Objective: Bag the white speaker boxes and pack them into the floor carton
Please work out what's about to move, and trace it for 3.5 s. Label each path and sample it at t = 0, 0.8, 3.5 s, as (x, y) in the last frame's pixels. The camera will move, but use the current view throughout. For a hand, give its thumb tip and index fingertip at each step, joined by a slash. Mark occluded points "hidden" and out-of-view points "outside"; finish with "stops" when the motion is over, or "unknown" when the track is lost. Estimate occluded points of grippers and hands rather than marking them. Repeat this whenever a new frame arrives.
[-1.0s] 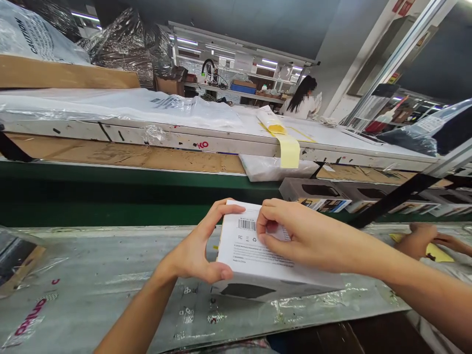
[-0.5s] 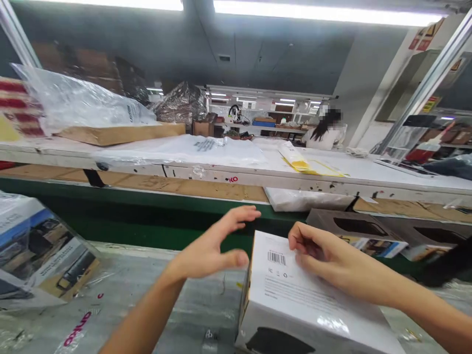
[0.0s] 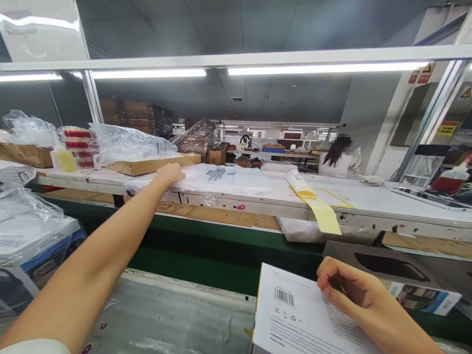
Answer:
white speaker box: (310, 320) (337, 353) (337, 353)
clear plastic bag: (210, 177) (254, 187) outside
left hand: (193, 172)/(184, 173) (250, 179)/(255, 182) outside
right hand: (314, 281)/(323, 294) (291, 185)/(279, 154) outside

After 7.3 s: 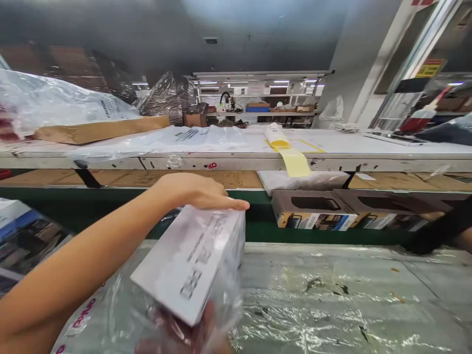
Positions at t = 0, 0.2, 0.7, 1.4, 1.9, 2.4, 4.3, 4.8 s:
white speaker box: (193, 261) (190, 240) (189, 241) hidden hidden outside hidden hidden
clear plastic bag: (188, 280) (185, 255) (158, 259) hidden hidden outside hidden hidden
white speaker box: (313, 209) (313, 209) (313, 209) hidden hidden hidden (281, 203) (244, 208)
left hand: (243, 208)/(224, 207) (221, 186)/(215, 177) (195, 238)/(193, 193) unknown
right hand: (211, 288)/(157, 306) (224, 282)/(182, 342) (184, 286)/(191, 247) (172, 324)/(172, 325) (177, 321)/(179, 322) (178, 322)/(181, 322) (314, 214)/(316, 215) (313, 263)/(302, 245)

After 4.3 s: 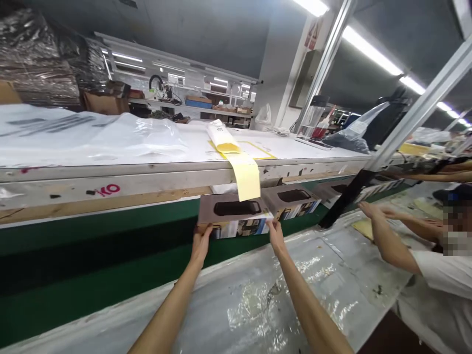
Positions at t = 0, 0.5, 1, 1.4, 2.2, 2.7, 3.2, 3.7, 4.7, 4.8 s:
white speaker box: (235, 216) (173, 274) (182, 343) outside outside outside (197, 336) (203, 324) (203, 302) (201, 295)
left hand: (207, 222)/(203, 222) (101, 257)/(93, 239) (35, 297)/(100, 298) (257, 165)/(233, 143) (244, 177)/(239, 145) outside/(135, 264) outside/(132, 286) outside/(134, 288) outside outside
right hand: (264, 216)/(266, 216) (280, 299)/(264, 271) (212, 326)/(241, 257) (304, 198)/(287, 199) (252, 168)/(251, 171) (167, 332)/(178, 331) (154, 336)/(170, 334) (155, 339)/(168, 329) (185, 299)/(200, 301) (183, 300)/(200, 301)

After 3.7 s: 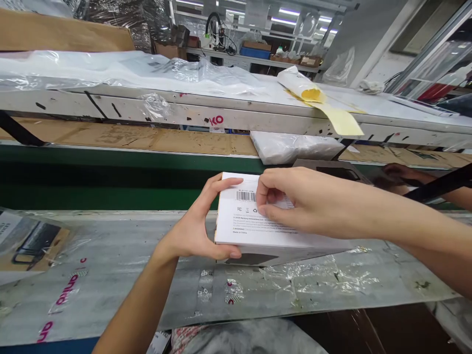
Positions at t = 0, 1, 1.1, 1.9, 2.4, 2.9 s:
white speaker box: (273, 221) (267, 215) stops
clear plastic bag: hidden (152, 79) (151, 72) hidden outside outside
left hand: (241, 259)/(241, 182) (35, 53)/(32, 55) (20, 31)/(16, 31) unknown
right hand: (262, 206)/(265, 207) (287, 188)/(287, 199) (286, 188)/(287, 199) unknown

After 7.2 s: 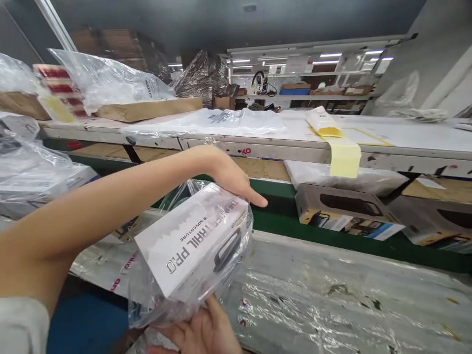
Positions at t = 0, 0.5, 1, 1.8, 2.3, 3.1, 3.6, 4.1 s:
white speaker box: (195, 246) (205, 242) (193, 248) outside outside outside outside outside
clear plastic bag: (190, 258) (187, 255) (179, 248) outside outside outside outside outside
left hand: (261, 209)/(252, 201) (208, 243)/(212, 180) (196, 246)/(211, 202) outside outside outside outside outside
right hand: (200, 288)/(163, 293) (229, 282)/(229, 253) (212, 274)/(206, 243) (86, 320)/(64, 322) outside outside stops

